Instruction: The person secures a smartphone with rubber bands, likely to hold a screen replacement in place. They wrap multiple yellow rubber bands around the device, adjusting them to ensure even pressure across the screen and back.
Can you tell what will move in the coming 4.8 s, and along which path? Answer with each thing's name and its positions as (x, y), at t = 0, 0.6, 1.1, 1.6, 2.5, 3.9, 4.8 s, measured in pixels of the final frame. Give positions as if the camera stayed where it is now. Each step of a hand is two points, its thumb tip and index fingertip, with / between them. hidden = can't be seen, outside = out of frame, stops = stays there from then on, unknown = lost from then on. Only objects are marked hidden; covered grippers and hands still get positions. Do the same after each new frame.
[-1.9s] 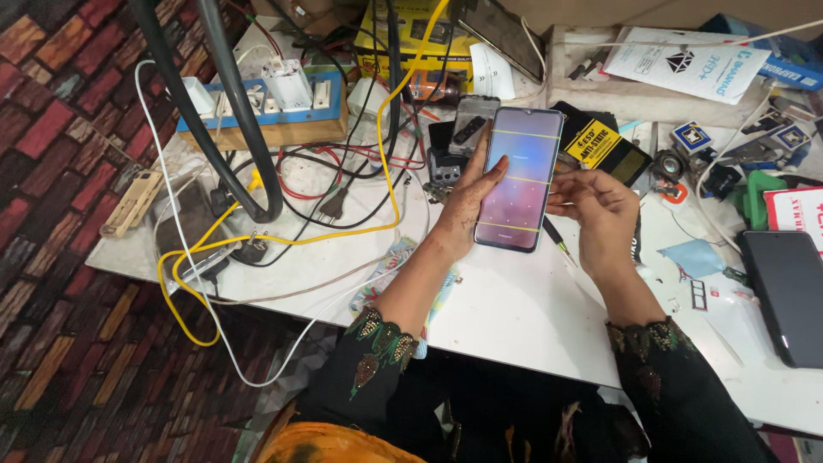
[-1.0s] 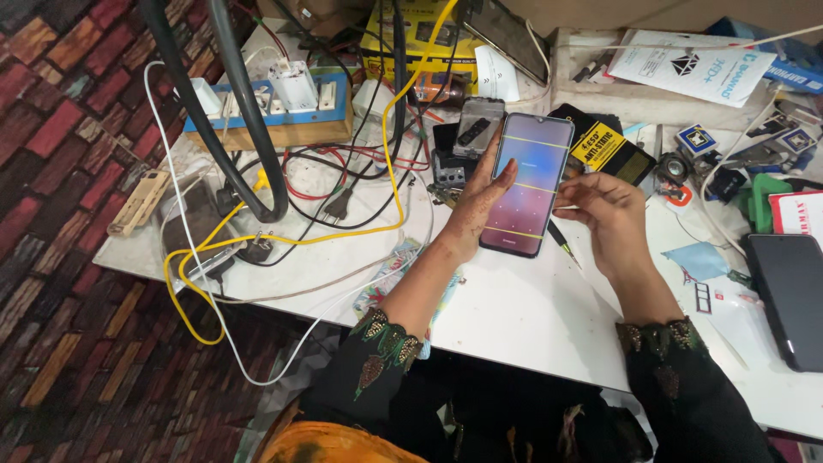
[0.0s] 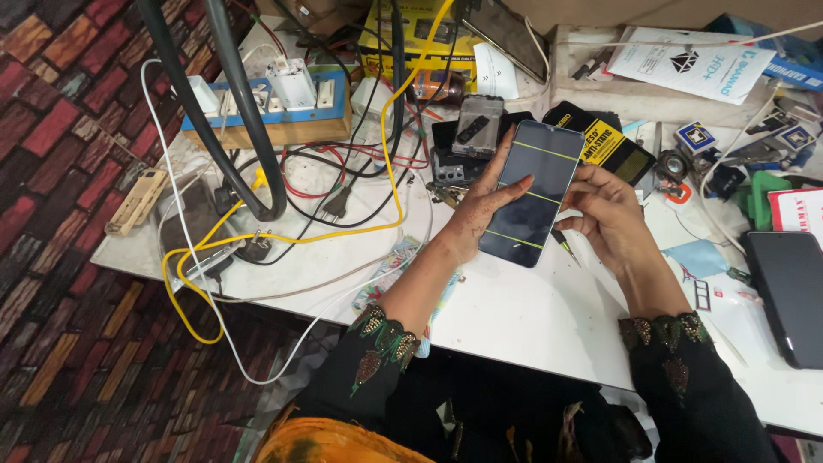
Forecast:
smartphone with yellow rubber bands: (531, 194) (531, 194) (531, 194) (531, 196) (518, 187) (488, 175) (480, 174)
black and green screwdriver: (562, 240) (562, 240) (562, 240) (562, 240) (562, 240) (633, 183) (580, 216)
left hand: (532, 182)/(514, 128) (532, 186)/(517, 130) (532, 183)/(516, 128) (532, 186)/(516, 131) (511, 172)/(499, 130) (465, 159)/(467, 130) (454, 162)/(452, 134)
right hand: (575, 200)/(564, 179) (576, 200)/(567, 170) (577, 199)/(567, 169) (578, 201)/(567, 171) (568, 193)/(566, 205) (605, 172)/(593, 192) (563, 205)/(572, 199)

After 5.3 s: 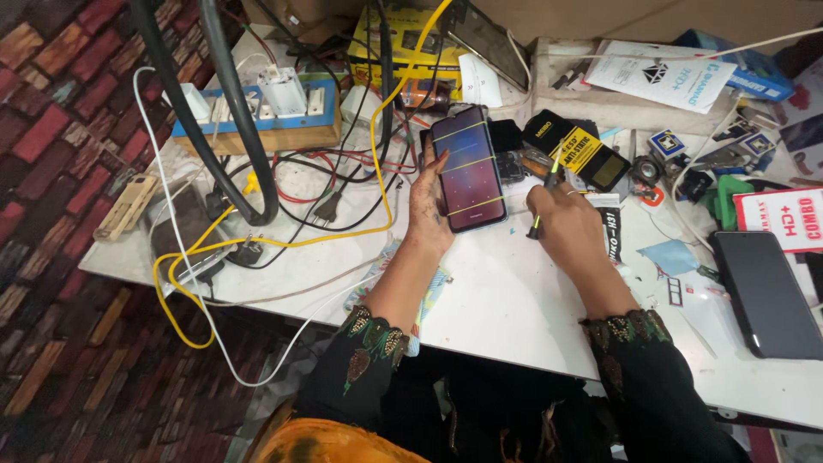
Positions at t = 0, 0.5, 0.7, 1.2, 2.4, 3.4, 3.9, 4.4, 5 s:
smartphone with yellow rubber bands: (468, 170) (473, 167) (479, 170) (478, 169) (544, 214) (614, 229) stops
black and green screwdriver: (547, 197) (740, 236) (751, 238) (575, 282) (478, 226) stops
thin pry stick: hidden hidden hidden hidden hidden (500, 264) (539, 262) (539, 268) (535, 281)
left hand: (444, 155)/(439, 130) (449, 150)/(444, 128) (460, 155)/(455, 126) (457, 153)/(451, 127) (532, 204)/(519, 157) (546, 220)/(546, 229) (570, 275)/(562, 273) (558, 237)/(553, 256) (563, 274)/(556, 273)
right hand: (541, 211)/(538, 205) (704, 238)/(724, 231) (711, 240)/(729, 235) (582, 267)/(582, 259) (582, 243)/(570, 229) (635, 233)/(618, 220) (640, 233)/(625, 218) (641, 233)/(629, 218) (631, 235)/(632, 214)

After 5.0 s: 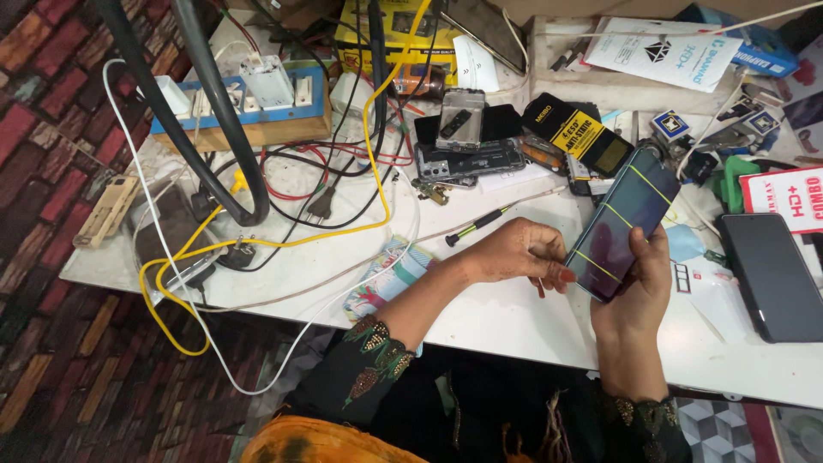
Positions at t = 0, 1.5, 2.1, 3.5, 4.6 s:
smartphone with yellow rubber bands: (622, 223) (595, 240) (601, 250) (586, 233) (506, 193)
checked folded cloth: (388, 278) (388, 278) (369, 302) (355, 296) (355, 296)
left hand: (568, 274)/(559, 271) (530, 129)/(527, 128) (488, 278)/(458, 247) (626, 295)/(544, 218) (503, 237)/(492, 159)
right hand: (638, 232)/(638, 209) (628, 243)/(614, 218) (635, 254)/(619, 226) (674, 253)/(592, 215) (659, 255)/(588, 224)

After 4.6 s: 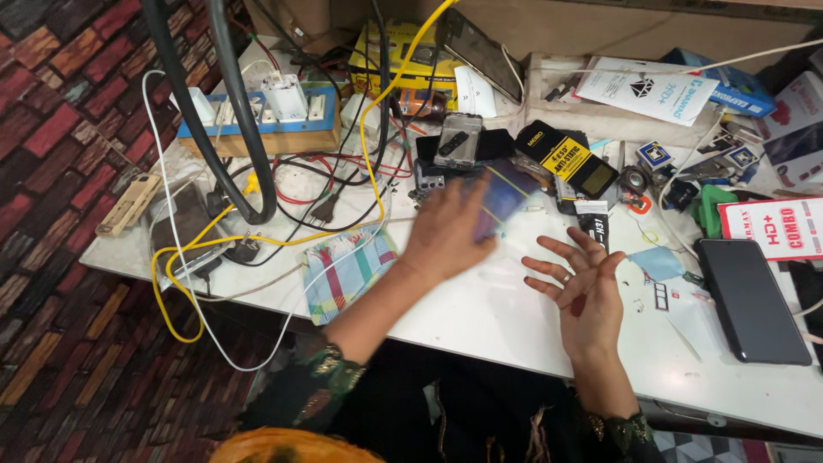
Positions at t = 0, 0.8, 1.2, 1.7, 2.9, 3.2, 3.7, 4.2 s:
smartphone with yellow rubber bands: (495, 201) (378, 247) (383, 241) (372, 238) stops
black smartphone: (754, 300) (754, 300) (754, 300) (754, 300) (754, 300) (736, 280) outside hidden
white tissue: (512, 202) (512, 202) (512, 202) (512, 202) (532, 229) (516, 214) (516, 209) (554, 233)
left hand: (492, 240)/(483, 171) (384, 281)/(379, 218) (392, 273)/(386, 217) (458, 233)/(454, 196) (524, 237)/(532, 199) (520, 227)/(508, 198) (524, 219)/(506, 190) (551, 253)/(566, 202)
right hand: (624, 255)/(567, 232) (599, 248)/(564, 235) (554, 261)/(537, 255) (570, 289)/(560, 273) (551, 245)/(572, 218) (693, 287)/(751, 265) outside unknown

